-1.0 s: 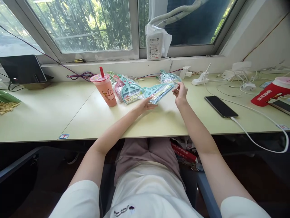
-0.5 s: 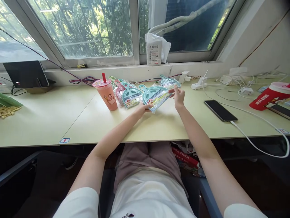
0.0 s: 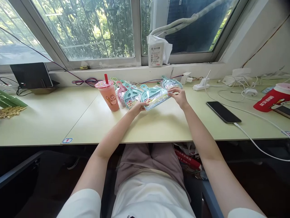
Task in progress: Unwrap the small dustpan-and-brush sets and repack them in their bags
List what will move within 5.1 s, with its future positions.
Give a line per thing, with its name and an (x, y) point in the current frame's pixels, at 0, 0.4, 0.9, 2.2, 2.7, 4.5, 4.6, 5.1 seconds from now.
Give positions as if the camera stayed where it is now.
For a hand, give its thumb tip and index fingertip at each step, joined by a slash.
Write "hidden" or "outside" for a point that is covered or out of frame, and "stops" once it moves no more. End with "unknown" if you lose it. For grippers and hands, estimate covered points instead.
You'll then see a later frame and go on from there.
bagged teal dustpan-and-brush set: (155, 96) (173, 102) (161, 103) (159, 95) (150, 97) (132, 97) (129, 96) (123, 95)
left hand: (149, 104)/(147, 102) (153, 103)/(152, 100) (156, 108)/(153, 103) unknown
right hand: (166, 94)/(168, 92) (169, 88)/(172, 91) (169, 91)/(170, 91) (166, 94)/(167, 95) (162, 94)/(162, 95) (148, 99)/(150, 99) (147, 99)/(149, 99) (144, 96)/(148, 93)

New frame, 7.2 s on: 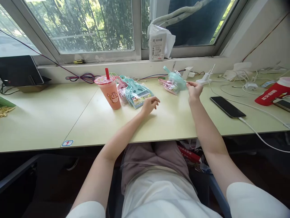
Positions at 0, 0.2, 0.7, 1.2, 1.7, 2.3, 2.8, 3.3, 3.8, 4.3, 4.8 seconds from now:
teal dustpan: hidden (177, 74) (148, 83) (147, 85) (150, 86) (155, 87) (158, 88) (160, 90) (165, 97) (174, 88) (183, 81)
small teal brush: hidden hidden (147, 82) (147, 84) (149, 85) (154, 86) (157, 87) (159, 90) (165, 97) (173, 88) (183, 80)
colorful paper label: hidden hidden (152, 85) (153, 89) (157, 91) (161, 93) (165, 94) (170, 93) (175, 100) (185, 90) (192, 85)
clear plastic bag: hidden (177, 75) (148, 81) (148, 83) (151, 84) (155, 85) (158, 86) (158, 84) (158, 92) (153, 83) (150, 81)
left hand: (156, 102)/(159, 103) (158, 96)/(158, 93) (145, 90)/(147, 90) (147, 93)/(144, 88) (149, 95)/(145, 88) (151, 94)/(150, 90) (147, 87)/(146, 86) (142, 85)/(142, 86) (155, 94)/(152, 92) (145, 88)/(145, 90) (148, 88)/(147, 91)

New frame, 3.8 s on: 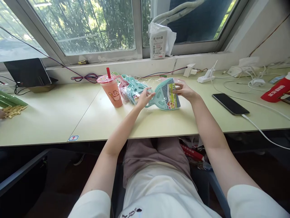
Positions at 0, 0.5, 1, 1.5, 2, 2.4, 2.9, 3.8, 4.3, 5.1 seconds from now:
teal dustpan: (165, 94) (174, 85) (184, 78) (182, 79) (163, 83) (159, 86) (160, 92) (156, 94) (159, 95) (168, 114)
small teal brush: (164, 94) (173, 85) (183, 77) (182, 78) (163, 83) (158, 86) (160, 92) (159, 92) (168, 100) (183, 102)
colorful paper label: (172, 96) (182, 87) (190, 81) (188, 82) (172, 85) (178, 84) (204, 95) stops
clear plastic bag: (157, 89) (153, 80) (151, 78) (134, 71) (141, 83) stops
left hand: (155, 91)/(152, 90) (145, 86)/(145, 88) (148, 86)/(147, 89) (132, 78)/(129, 74) (161, 94)/(155, 84) (149, 89)/(145, 81) (149, 88)/(151, 84) (157, 96)/(154, 87) (152, 90)/(152, 86) (157, 100)/(157, 104)
right hand: (172, 92)/(170, 85) (180, 84)/(184, 80) (189, 80)/(192, 78) (187, 83)/(191, 80) (170, 84)/(173, 83) (177, 81)/(178, 82) (205, 86)/(206, 81) (157, 89)/(159, 90) (161, 92)/(164, 95) (179, 97)/(184, 94)

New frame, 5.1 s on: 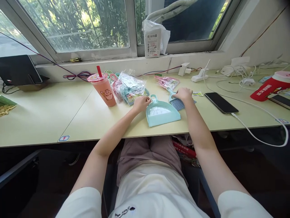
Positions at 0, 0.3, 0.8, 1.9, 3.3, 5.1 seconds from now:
teal dustpan: (161, 113) (162, 112) (153, 99) (152, 105) (158, 106) (154, 97)
small teal brush: (177, 101) (177, 100) (175, 88) (154, 105) (157, 104) (154, 96)
left hand: (150, 100)/(150, 103) (151, 103)/(150, 106) (141, 93)/(141, 95) (145, 95)/(144, 99) (152, 96)/(151, 101) (147, 94)/(145, 91)
right hand: (173, 96)/(177, 93) (170, 95)/(177, 93) (173, 81)/(178, 84) (149, 98)/(153, 100) (152, 95)/(155, 96) (176, 86)/(177, 88)

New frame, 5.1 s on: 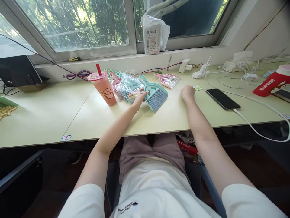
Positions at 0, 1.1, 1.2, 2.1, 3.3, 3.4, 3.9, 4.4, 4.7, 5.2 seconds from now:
teal dustpan: (155, 95) (146, 80) (147, 82) (158, 80) (161, 82) (160, 83) (149, 90) (150, 89) (151, 88) (153, 88)
small teal brush: (154, 94) (145, 80) (146, 81) (157, 79) (161, 81) (159, 83) (149, 89) (150, 89) (150, 88) (152, 87)
colorful paper label: (196, 88) (152, 83) (153, 85) (167, 81) (168, 83) (167, 84) (155, 88) (156, 87) stops
clear plastic bag: (130, 83) (130, 83) (130, 83) (130, 83) (128, 77) (128, 79) (121, 83) stops
left hand: (148, 92)/(145, 89) (146, 89)/(134, 80) (147, 90)/(135, 81) (145, 89)/(142, 80) (129, 89)/(135, 87) (127, 88)/(133, 86) (135, 90)/(134, 81) (134, 92)/(132, 84) (131, 93)/(130, 85) (135, 92)/(136, 91)
right hand: (177, 83)/(178, 86) (152, 86)/(153, 77) (155, 85)/(155, 80) (165, 84)/(164, 81) (167, 86)/(166, 83) (166, 87)/(164, 84) (158, 91)/(156, 89) (158, 90)/(156, 89) (158, 90)/(157, 89) (159, 89)/(158, 87)

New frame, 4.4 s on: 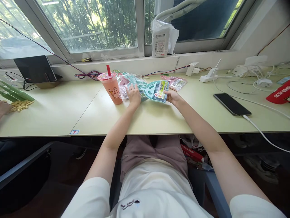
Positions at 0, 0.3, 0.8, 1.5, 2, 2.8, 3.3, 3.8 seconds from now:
teal dustpan: (156, 91) (156, 90) (158, 89) (160, 80) (162, 81) (161, 81) (157, 84) (161, 79)
small teal brush: (155, 90) (156, 90) (158, 89) (159, 80) (161, 80) (160, 80) (157, 82) (161, 78)
colorful paper label: (162, 89) (162, 89) (164, 89) (166, 82) (168, 83) (166, 82) (163, 86) (167, 82)
clear plastic bag: (129, 84) (130, 83) (130, 84) (129, 67) (134, 72) (136, 81) (142, 81) (146, 66)
left hand: (140, 93)/(139, 85) (137, 94)/(137, 85) (141, 93)/(142, 92) (138, 84)/(140, 75) (139, 86)/(143, 78) (138, 87)/(146, 83) (148, 90)/(155, 86) (137, 81)/(135, 75)
right hand: (164, 92)/(162, 91) (164, 92)/(162, 91) (165, 91)/(164, 89) (165, 82)/(166, 83) (167, 81)/(168, 84) (166, 82)/(166, 84) (162, 85)/(162, 86) (166, 82)/(166, 85)

